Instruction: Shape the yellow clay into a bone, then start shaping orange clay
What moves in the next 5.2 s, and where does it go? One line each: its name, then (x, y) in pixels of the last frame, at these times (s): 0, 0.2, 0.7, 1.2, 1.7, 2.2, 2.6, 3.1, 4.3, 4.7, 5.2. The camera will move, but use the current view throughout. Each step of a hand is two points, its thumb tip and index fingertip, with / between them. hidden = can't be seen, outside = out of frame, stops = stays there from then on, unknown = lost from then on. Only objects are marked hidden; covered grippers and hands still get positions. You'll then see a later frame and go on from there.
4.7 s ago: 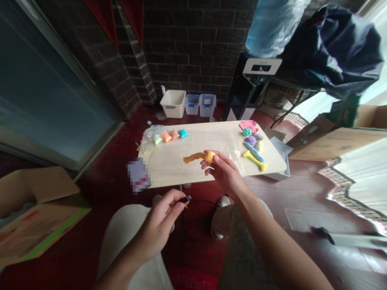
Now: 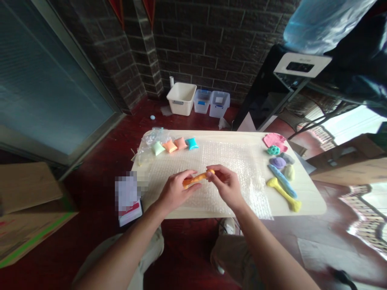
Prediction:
orange clay piece: (198, 178) (200, 173) (194, 174) (197, 175) (201, 176) (202, 176) (201, 178) (198, 178) (190, 196) (203, 180) (202, 176)
left hand: (200, 182)/(199, 175) (196, 179)/(196, 172) (193, 171)/(189, 162) (199, 178)/(200, 168) (197, 176)/(202, 177) (200, 178)/(199, 180) (202, 182)/(197, 181) (201, 178)/(199, 181) (205, 182)/(206, 188) (202, 183)/(200, 187) (198, 181)/(202, 176)
right hand: (207, 173)/(206, 170) (216, 167)/(216, 167) (207, 179)/(204, 181) (204, 178)/(201, 165) (201, 182)/(201, 170) (200, 183)/(200, 170) (202, 185)/(198, 172) (202, 183)/(200, 170) (200, 179)/(199, 176) (199, 186)/(199, 176) (200, 179)/(200, 171)

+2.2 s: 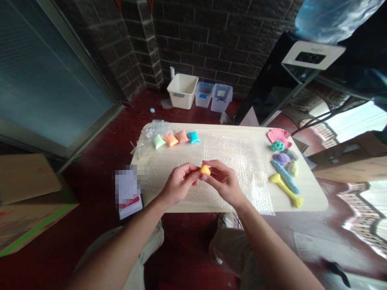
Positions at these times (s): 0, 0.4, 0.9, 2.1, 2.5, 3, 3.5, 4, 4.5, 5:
orange clay piece: (204, 171) (203, 173) (200, 172) (192, 191) (206, 175) (204, 171) (200, 169) (201, 163) (201, 168) (201, 169)
left hand: (203, 172)/(201, 174) (205, 176)/(199, 175) (203, 172)/(201, 175) (208, 177)/(208, 182) (204, 177)/(202, 181) (200, 175)/(205, 171) (200, 172)/(201, 163) (200, 178)/(200, 166) (200, 176)/(202, 168) (201, 175)/(200, 172)

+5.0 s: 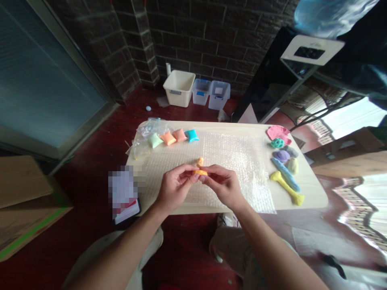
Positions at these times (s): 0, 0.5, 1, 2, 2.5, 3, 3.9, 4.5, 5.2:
orange clay piece: (201, 169) (202, 169) (203, 169) (204, 172) (203, 172) (200, 173) (196, 190) stops
left hand: (201, 175)/(200, 171) (203, 177)/(202, 170) (203, 177)/(204, 169) (198, 175)/(199, 161) (201, 176)/(201, 182) (202, 175)/(200, 173) (200, 170)/(198, 166) stops
right hand: (201, 179)/(200, 170) (204, 177)/(201, 167) (203, 178)/(201, 171) (205, 179)/(204, 167) (201, 179)/(197, 164) (199, 181)/(202, 159) (204, 173)/(201, 166) (204, 173)/(199, 163) (206, 175)/(202, 161)

